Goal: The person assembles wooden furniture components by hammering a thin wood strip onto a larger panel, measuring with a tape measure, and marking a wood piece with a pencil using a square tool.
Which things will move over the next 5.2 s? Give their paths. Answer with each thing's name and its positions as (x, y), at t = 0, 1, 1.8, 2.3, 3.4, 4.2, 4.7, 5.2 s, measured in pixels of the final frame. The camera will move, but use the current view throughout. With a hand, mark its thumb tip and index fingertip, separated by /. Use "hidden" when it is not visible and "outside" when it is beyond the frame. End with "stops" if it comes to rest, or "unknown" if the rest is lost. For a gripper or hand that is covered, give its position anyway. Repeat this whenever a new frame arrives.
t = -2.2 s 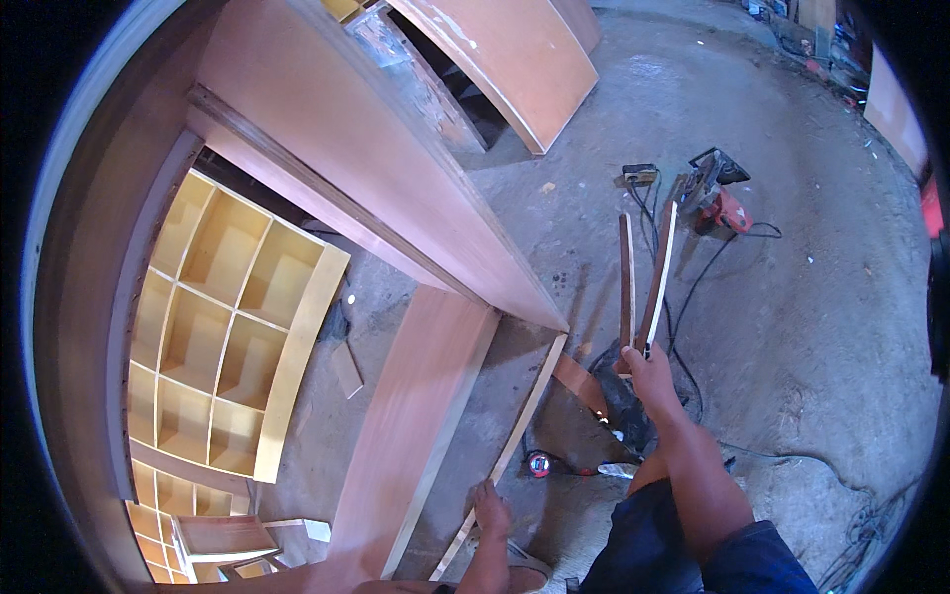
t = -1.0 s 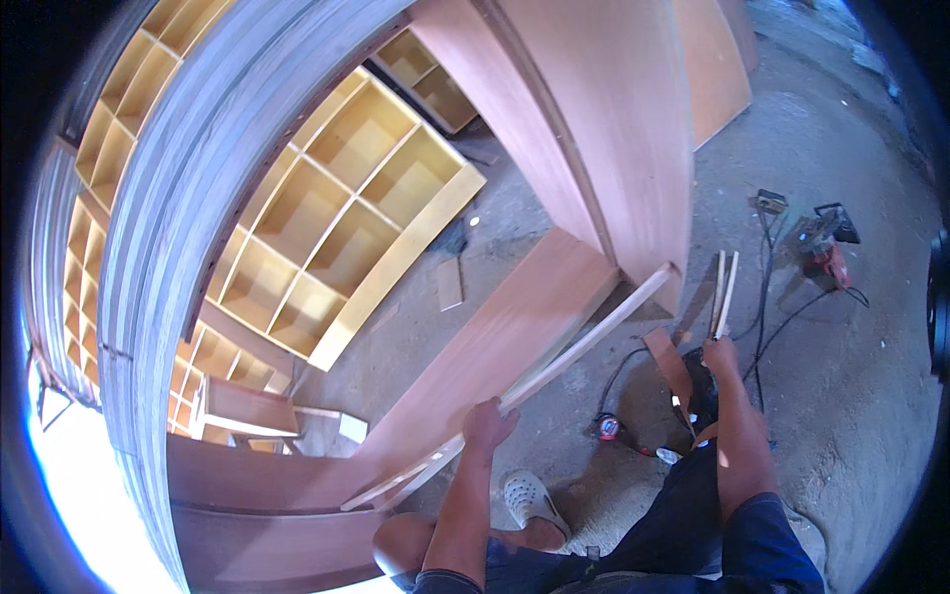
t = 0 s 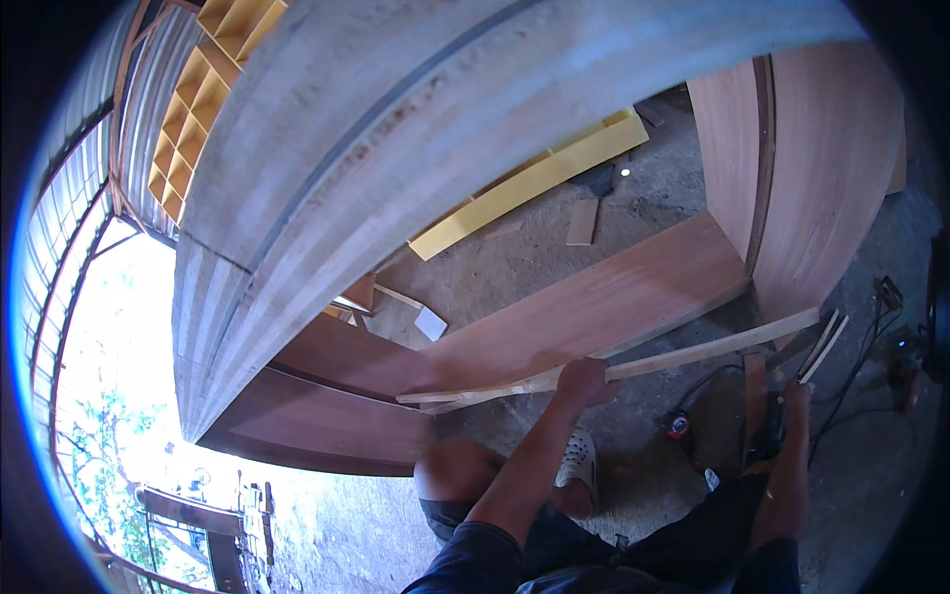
long wood strip with pale patches: (609, 374) (584, 380) (583, 331) (653, 345) hidden hidden (512, 331) (512, 329)
short wood strip: (825, 350) (801, 361) (808, 341) (857, 363) hidden hidden hidden hidden
short wood strip: (818, 346) (793, 358) (801, 342) (843, 356) hidden (907, 432) hidden hidden
left hand: (616, 385)/(600, 378) (599, 382)/(586, 374) (573, 350)/(567, 338) (619, 335)/(608, 333) unknown
right hand: (788, 380)/(790, 387) (785, 386)/(786, 393) (779, 380)/(781, 388) (797, 416)/(795, 413) outside unknown

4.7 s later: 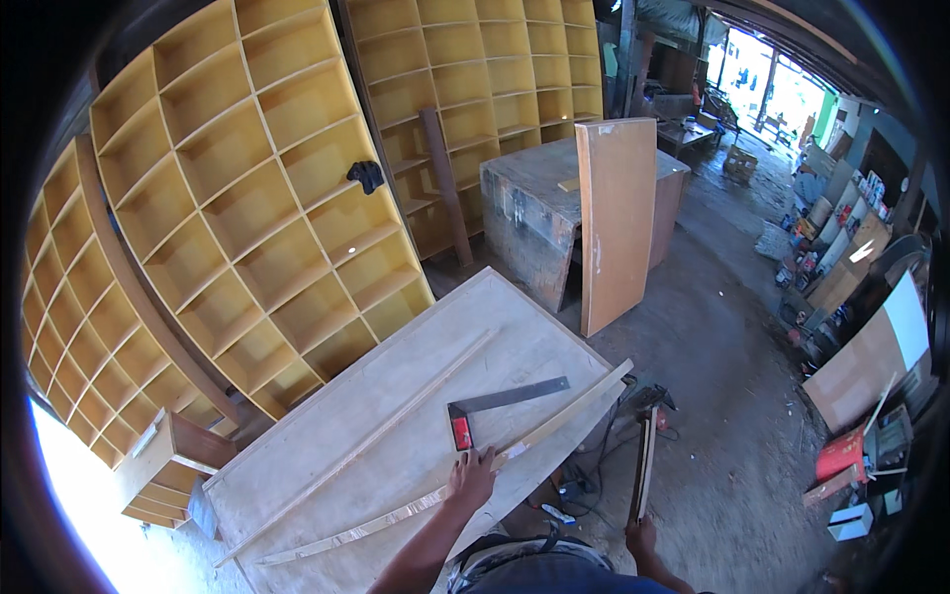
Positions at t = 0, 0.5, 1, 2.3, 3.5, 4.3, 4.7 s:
short wood strip: (649, 463) (650, 457) (647, 449) (638, 416) (645, 417) (657, 423) (659, 432)
short wood strip: (641, 466) (638, 463) (639, 454) (632, 421) (638, 420) (653, 426) (656, 434)
left hand: (498, 475)/(494, 448) (539, 537)/(540, 543) (539, 536)/(542, 538) (590, 531)/(595, 519) (590, 532)/(596, 524) (598, 520)/(603, 523) (605, 523)/(608, 523)
right hand: (631, 520)/(635, 520) (630, 517)/(633, 518) (633, 506)/(635, 507) (649, 469)/(650, 463) (649, 471)/(651, 465) (656, 474)/(657, 472) (655, 481)/(657, 478)

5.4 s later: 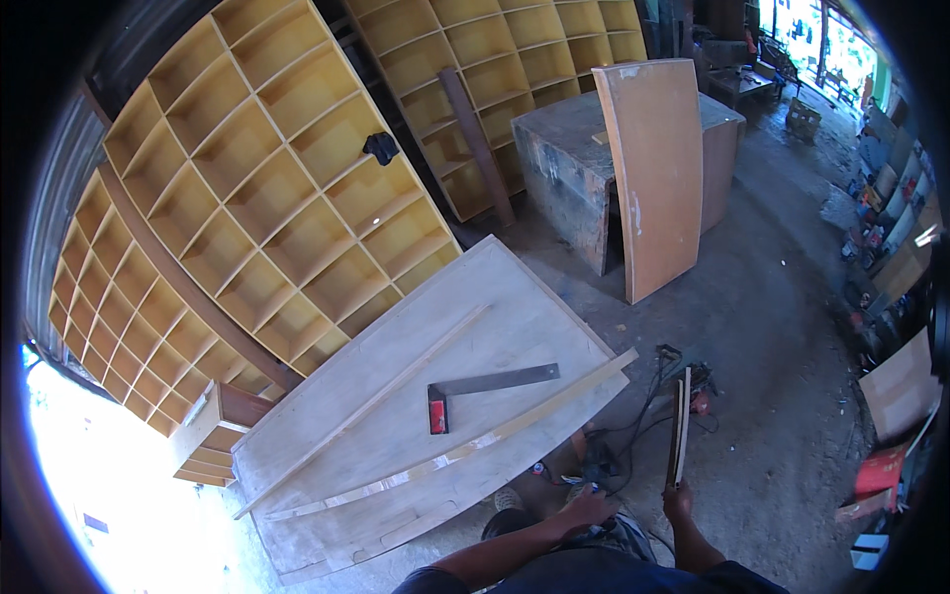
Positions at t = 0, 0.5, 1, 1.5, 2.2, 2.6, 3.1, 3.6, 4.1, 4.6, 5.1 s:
long wood strip with pale patches: (457, 453) (457, 453) (459, 450) (440, 462) (249, 563) (417, 472) (422, 501) (447, 502) stops
short wood strip: (683, 428) (691, 423) (633, 307) (520, 305) (560, 289) (650, 320) (571, 376) (540, 399) (542, 405) (538, 395) (540, 392)
short wood strip: (675, 431) (683, 427) (620, 315) (527, 316) (534, 329) stops
left hand: (606, 517)/(608, 514) (587, 512)/(597, 515) (413, 468)/(417, 492) (387, 474)/(402, 480) (153, 545)/(151, 522) (392, 517)/(382, 508) (376, 552)/(368, 539) (414, 528)/(403, 508) (568, 449)/(538, 399) stops
right hand: (669, 484)/(673, 482) (676, 479)/(676, 479) (656, 395)/(663, 383) (589, 357)/(586, 337) (605, 368)/(611, 353) (661, 405)/(666, 404) (610, 437)/(615, 429) (582, 461)/(586, 447) (578, 470)/(585, 449) (573, 460)/(572, 432) (569, 459)/(566, 429)

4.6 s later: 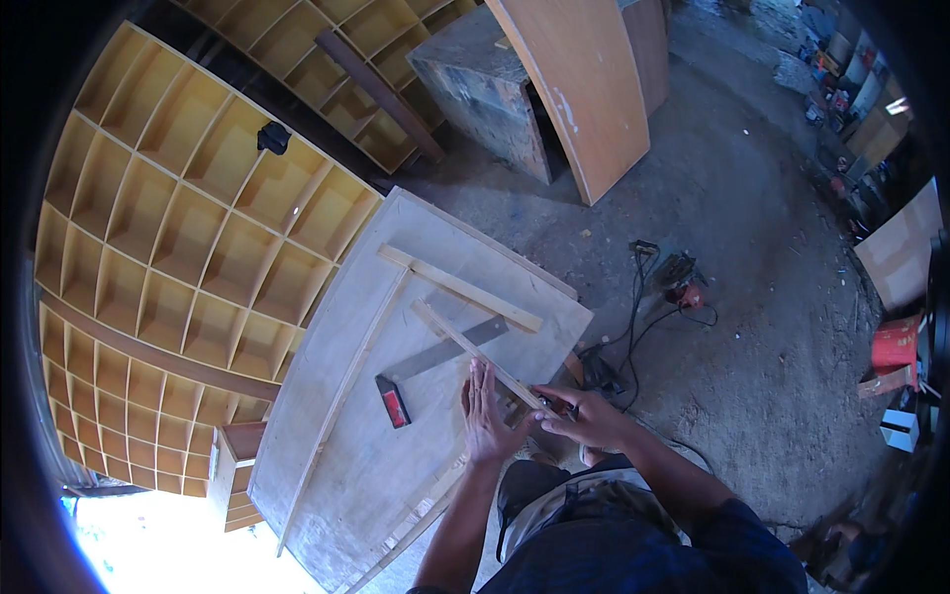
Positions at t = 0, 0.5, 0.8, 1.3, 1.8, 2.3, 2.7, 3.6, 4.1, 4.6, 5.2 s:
short wood strip: (460, 287) (460, 287) (460, 287) (460, 287) (456, 269) (547, 369) (526, 415) (522, 395) stops
left hand: (541, 412)/(489, 364) (544, 411)/(488, 364) (543, 410)/(488, 364) (542, 406)/(492, 360) (550, 401)/(494, 354) (551, 401)/(491, 355) (491, 411)/(436, 379) (528, 405)/(493, 367) (531, 410)/(484, 373) stops
right hand: (546, 425)/(539, 389) (543, 422)/(533, 386) (543, 421)/(534, 388) (547, 413)/(534, 383) (519, 295)/(530, 270) (623, 434)/(636, 415) (597, 459)/(605, 449) (541, 422)/(547, 383) (536, 402)/(528, 382) stops

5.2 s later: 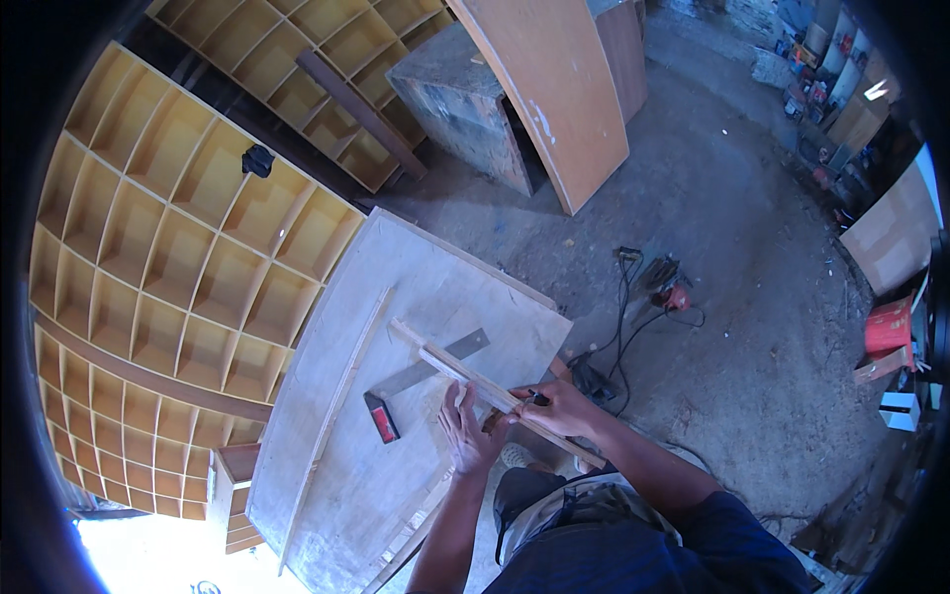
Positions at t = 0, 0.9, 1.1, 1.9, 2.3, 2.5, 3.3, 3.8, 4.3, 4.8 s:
dark pencil: (536, 398) (536, 383) (534, 371) (524, 359) (526, 356) (525, 356) (524, 352) (524, 352) (489, 384) hidden
left hand: (518, 417)/(469, 385) (521, 411)/(486, 377) (521, 411)/(485, 375) (523, 411)/(486, 373) (525, 409)/(488, 373) (523, 409)/(488, 372) (523, 408)/(493, 371) stops
right hand: (520, 411)/(512, 394) (521, 401)/(526, 389) (521, 395)/(523, 380) (526, 396)/(519, 376) (530, 392)/(526, 378) (530, 393)/(525, 381) (526, 397)/(520, 380) (521, 396)/(510, 368) (477, 402)/(487, 383) (494, 413)/(494, 403)

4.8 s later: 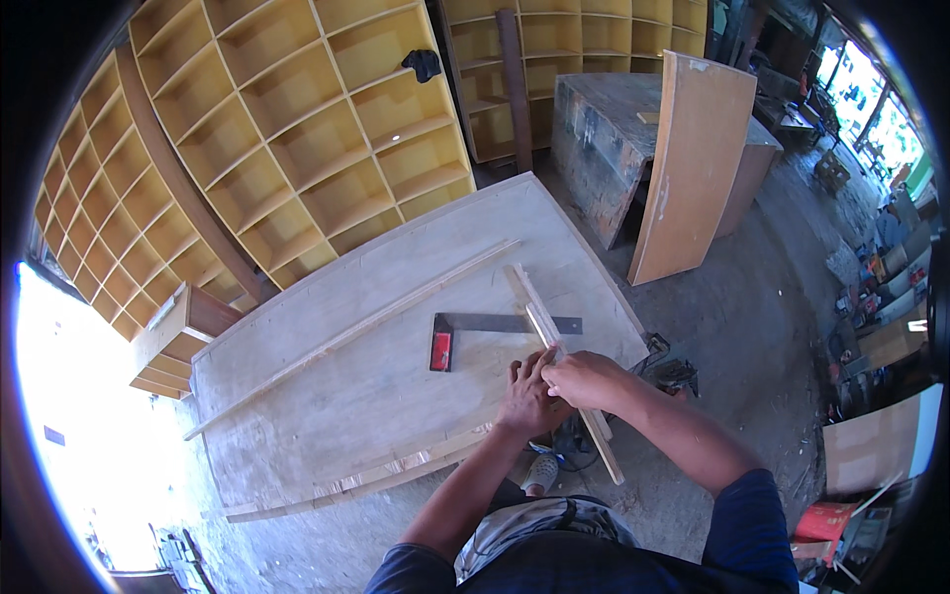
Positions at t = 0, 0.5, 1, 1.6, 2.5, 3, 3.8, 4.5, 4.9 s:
long thin wood strip: (346, 334) (346, 334) (346, 334) (346, 334) (346, 334) (346, 334) (363, 342) (392, 441) (370, 446)
short wood strip: (560, 346) (559, 345) (560, 345) (559, 345) (602, 333) (565, 243) (567, 269) stops
short wood strip: (576, 395) (576, 395) (576, 396) (576, 394) (593, 340) (562, 256) (570, 284) stops
dark pencil: hidden hidden hidden hidden hidden (609, 279) (607, 380) (454, 437) (458, 419)
left hand: (571, 402)/(564, 364) (573, 403)/(565, 364) (569, 404)/(565, 369) (570, 404)/(566, 366) (579, 397)/(562, 344) (363, 372)/(348, 347) (287, 395)/(287, 389) (339, 480)/(329, 463) (347, 461)/(343, 449)
right hand: (556, 392)/(559, 384) (554, 387)/(558, 378) (564, 396)/(563, 390) (558, 387)/(563, 379) (616, 401)/(628, 383) (587, 311)/(598, 291) (589, 411)/(591, 389) (474, 465)/(460, 451) (477, 450)/(464, 440)

